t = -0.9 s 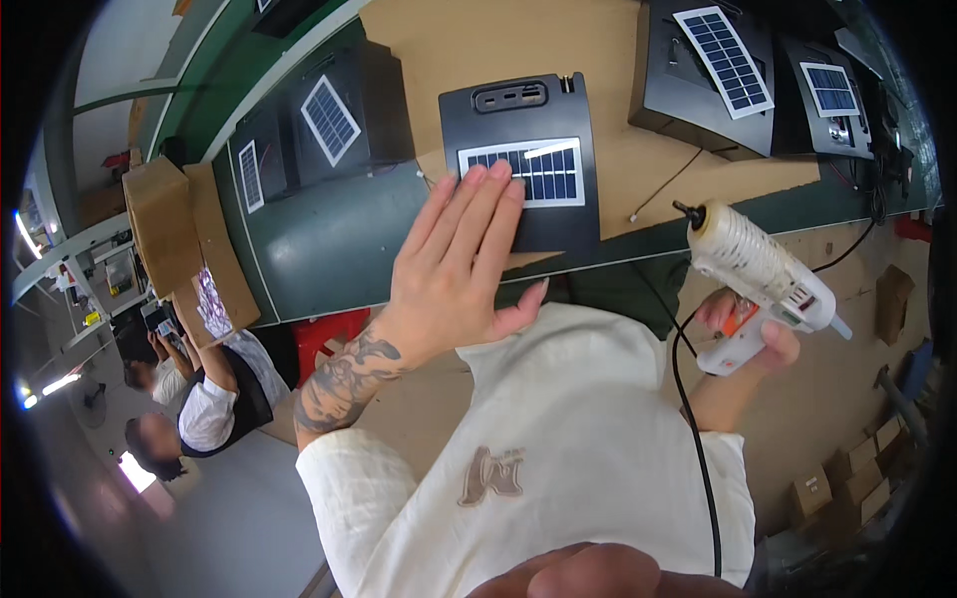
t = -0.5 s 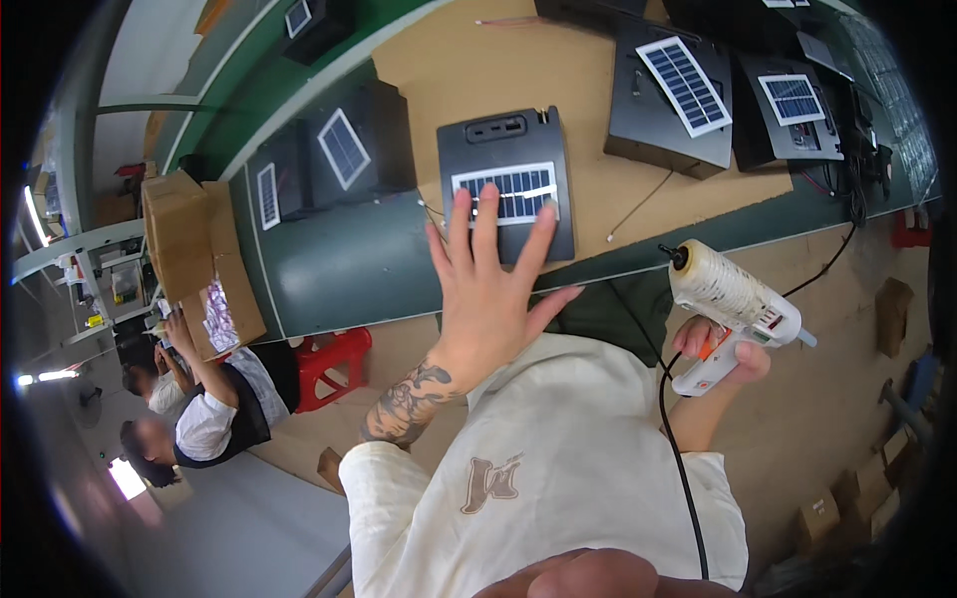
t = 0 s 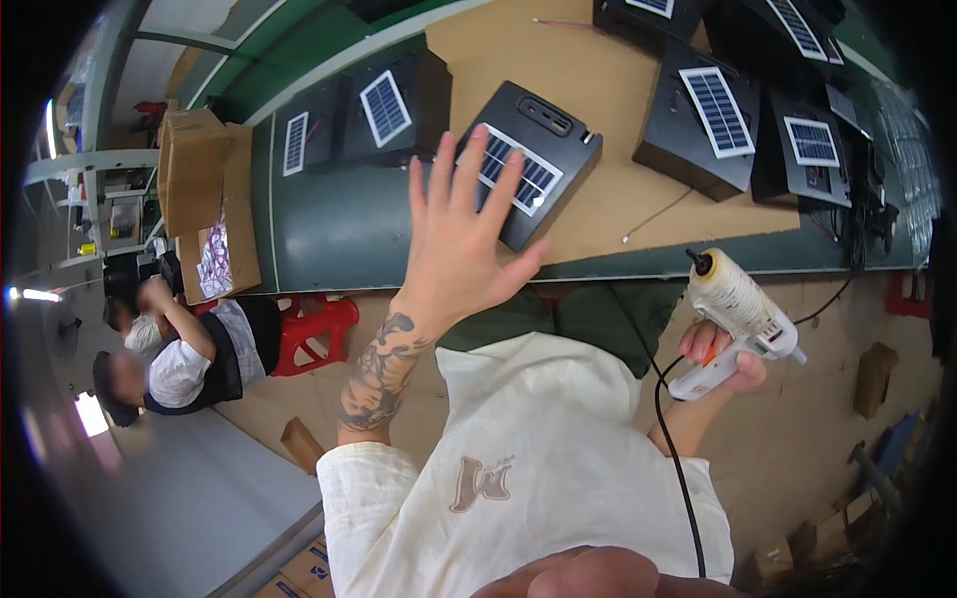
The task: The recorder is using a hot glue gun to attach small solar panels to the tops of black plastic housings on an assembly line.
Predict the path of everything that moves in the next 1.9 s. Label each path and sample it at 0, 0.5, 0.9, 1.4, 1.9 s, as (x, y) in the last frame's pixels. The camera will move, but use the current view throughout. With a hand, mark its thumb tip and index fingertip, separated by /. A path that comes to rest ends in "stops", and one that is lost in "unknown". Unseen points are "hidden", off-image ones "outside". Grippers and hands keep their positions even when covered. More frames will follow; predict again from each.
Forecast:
black plastic housing with solar panel: (523, 164) (519, 172) (565, 175) (555, 187) (579, 233)
white hot glue gun: (740, 317) (746, 313) (755, 299) (764, 218) (734, 136)
left hand: (532, 244)/(526, 160) (446, 190)/(486, 145) (480, 172)/(549, 161) (476, 192)/(536, 174) (505, 235)/(555, 224)
right hand: (747, 363)/(721, 332) (742, 361)/(724, 336) (735, 364)/(716, 340) (754, 300)/(717, 262) (769, 201)/(702, 159)

